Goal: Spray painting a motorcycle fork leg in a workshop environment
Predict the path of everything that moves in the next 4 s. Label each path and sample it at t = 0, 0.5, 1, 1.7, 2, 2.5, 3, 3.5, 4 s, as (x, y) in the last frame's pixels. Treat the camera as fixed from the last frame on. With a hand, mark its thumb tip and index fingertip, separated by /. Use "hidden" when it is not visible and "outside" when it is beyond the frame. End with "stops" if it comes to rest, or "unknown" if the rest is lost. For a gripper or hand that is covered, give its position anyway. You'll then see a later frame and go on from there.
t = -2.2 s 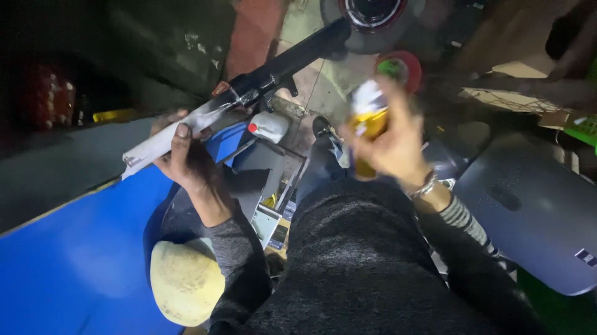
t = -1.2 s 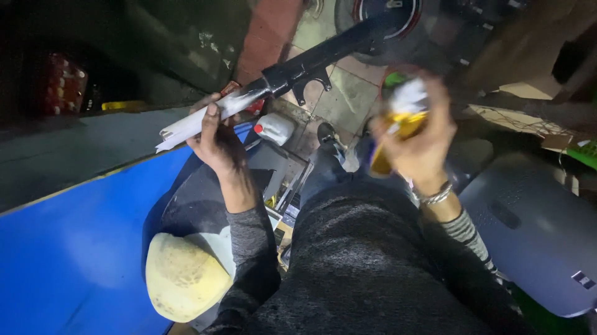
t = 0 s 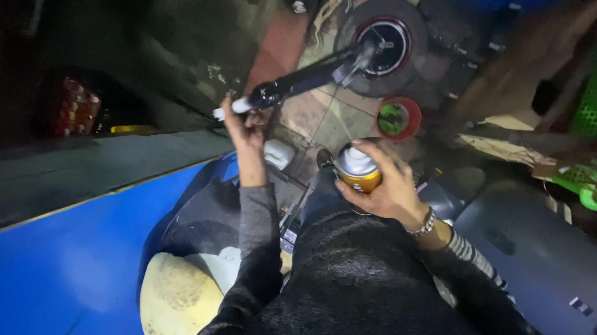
black fork leg with white masking wrap: (285, 87) (291, 96) (297, 95) (305, 77) (308, 58) (312, 60) (309, 68) (307, 77) (285, 94)
gold spray paint can: (359, 173) (396, 162) (365, 177) (353, 170) (386, 151) (355, 128) (369, 129) (378, 119) (378, 128)
left hand: (231, 92)/(248, 100) (264, 93)/(270, 104) (267, 94)/(270, 105) (267, 89)/(276, 92) (274, 92)/(279, 89) (277, 97)/(278, 97) (272, 101)/(272, 102) (264, 99)/(266, 101) (234, 117)/(237, 114)
right hand: (341, 184)/(354, 144) (368, 172)/(394, 128) (348, 194)/(358, 144) (324, 176)/(353, 129) (364, 137)/(419, 94) (327, 126)/(364, 85) (344, 119)/(392, 64) (358, 104)/(413, 53) (362, 114)/(399, 66)

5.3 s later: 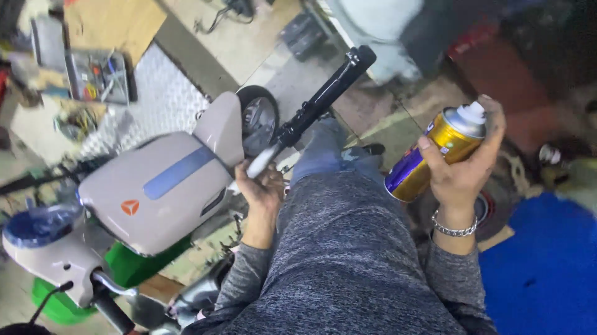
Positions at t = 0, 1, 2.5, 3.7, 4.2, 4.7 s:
black fork leg with white masking wrap: (303, 119) (138, 49) outside outside outside outside
gold spray paint can: (436, 152) outside outside outside outside outside
left hand: (252, 158)/(261, 154) (149, 101)/(159, 93) outside outside outside outside
right hand: (423, 137)/(479, 103) outside outside outside outside outside

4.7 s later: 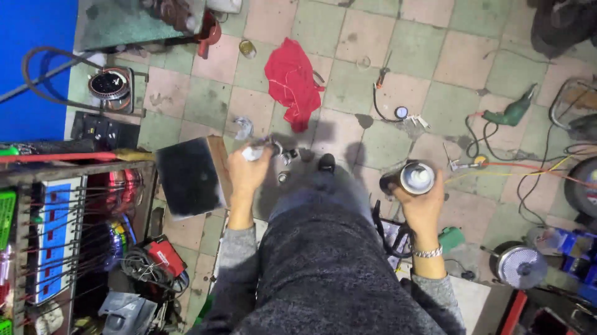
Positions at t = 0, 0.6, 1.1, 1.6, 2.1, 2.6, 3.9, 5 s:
black fork leg with white masking wrap: (273, 149) outside outside outside outside outside outside outside
gold spray paint can: (409, 180) outside outside outside outside outside stops
left hand: (268, 145)/(262, 149) outside outside outside outside outside outside outside
right hand: (390, 186)/(424, 162) outside outside outside outside outside outside outside

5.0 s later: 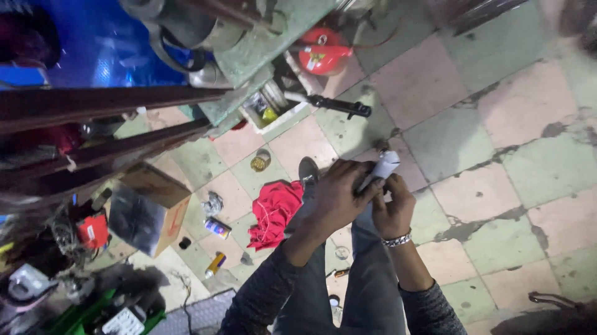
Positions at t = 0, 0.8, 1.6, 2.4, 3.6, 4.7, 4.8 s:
black fork leg with white masking wrap: (373, 180) (547, 295) outside hidden hidden hidden hidden
left hand: (385, 179)/(376, 164) outside/(524, 312) outside unknown
right hand: (377, 183)/(378, 187) outside outside unknown

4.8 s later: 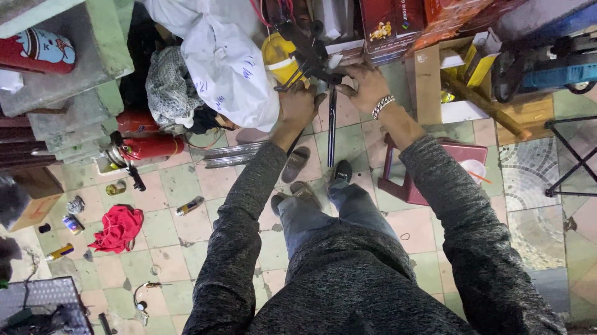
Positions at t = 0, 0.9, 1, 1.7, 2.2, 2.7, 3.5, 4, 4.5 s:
black fork leg with white masking wrap: (300, 116) (307, 89) (307, 90) (291, 88) stops
black fork leg with white masking wrap: (132, 172) (132, 172) (132, 172) (132, 172) (132, 172) (132, 172) (132, 172) (147, 174) (151, 179)
black tubular metal bracket frame: (323, 71) (338, 71) (338, 71) (338, 71) (338, 71) hidden hidden hidden hidden
left hand: (324, 95)/(313, 87) (332, 77)/(320, 70) (335, 77)/(322, 68) (277, 177)/(272, 173) (226, 237)/(226, 232) (153, 304)/(155, 299) (66, 236)/(69, 234) (132, 163)/(131, 165) (145, 160)/(142, 162)
right hand: (337, 86)/(336, 69) (355, 102)/(361, 89) (356, 105)/(362, 92) (323, 166)/(325, 156) (263, 229)/(262, 216) (173, 293)/(173, 279) (85, 238)/(94, 229) (135, 253)/(145, 255) (128, 255)/(135, 253)

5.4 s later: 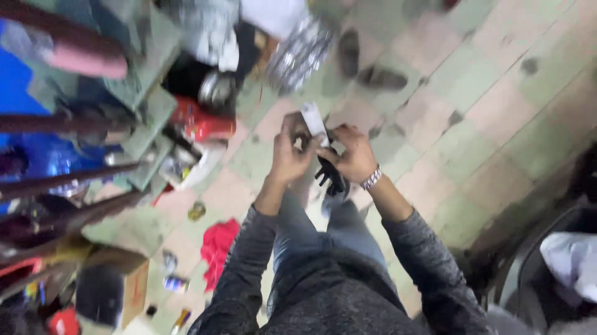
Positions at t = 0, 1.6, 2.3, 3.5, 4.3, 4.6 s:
black fork leg with white masking wrap: (326, 158) outside outside outside outside outside
left hand: (320, 133)/(304, 122) outside outside outside outside outside
right hand: (316, 149)/(325, 137) outside outside outside outside outside

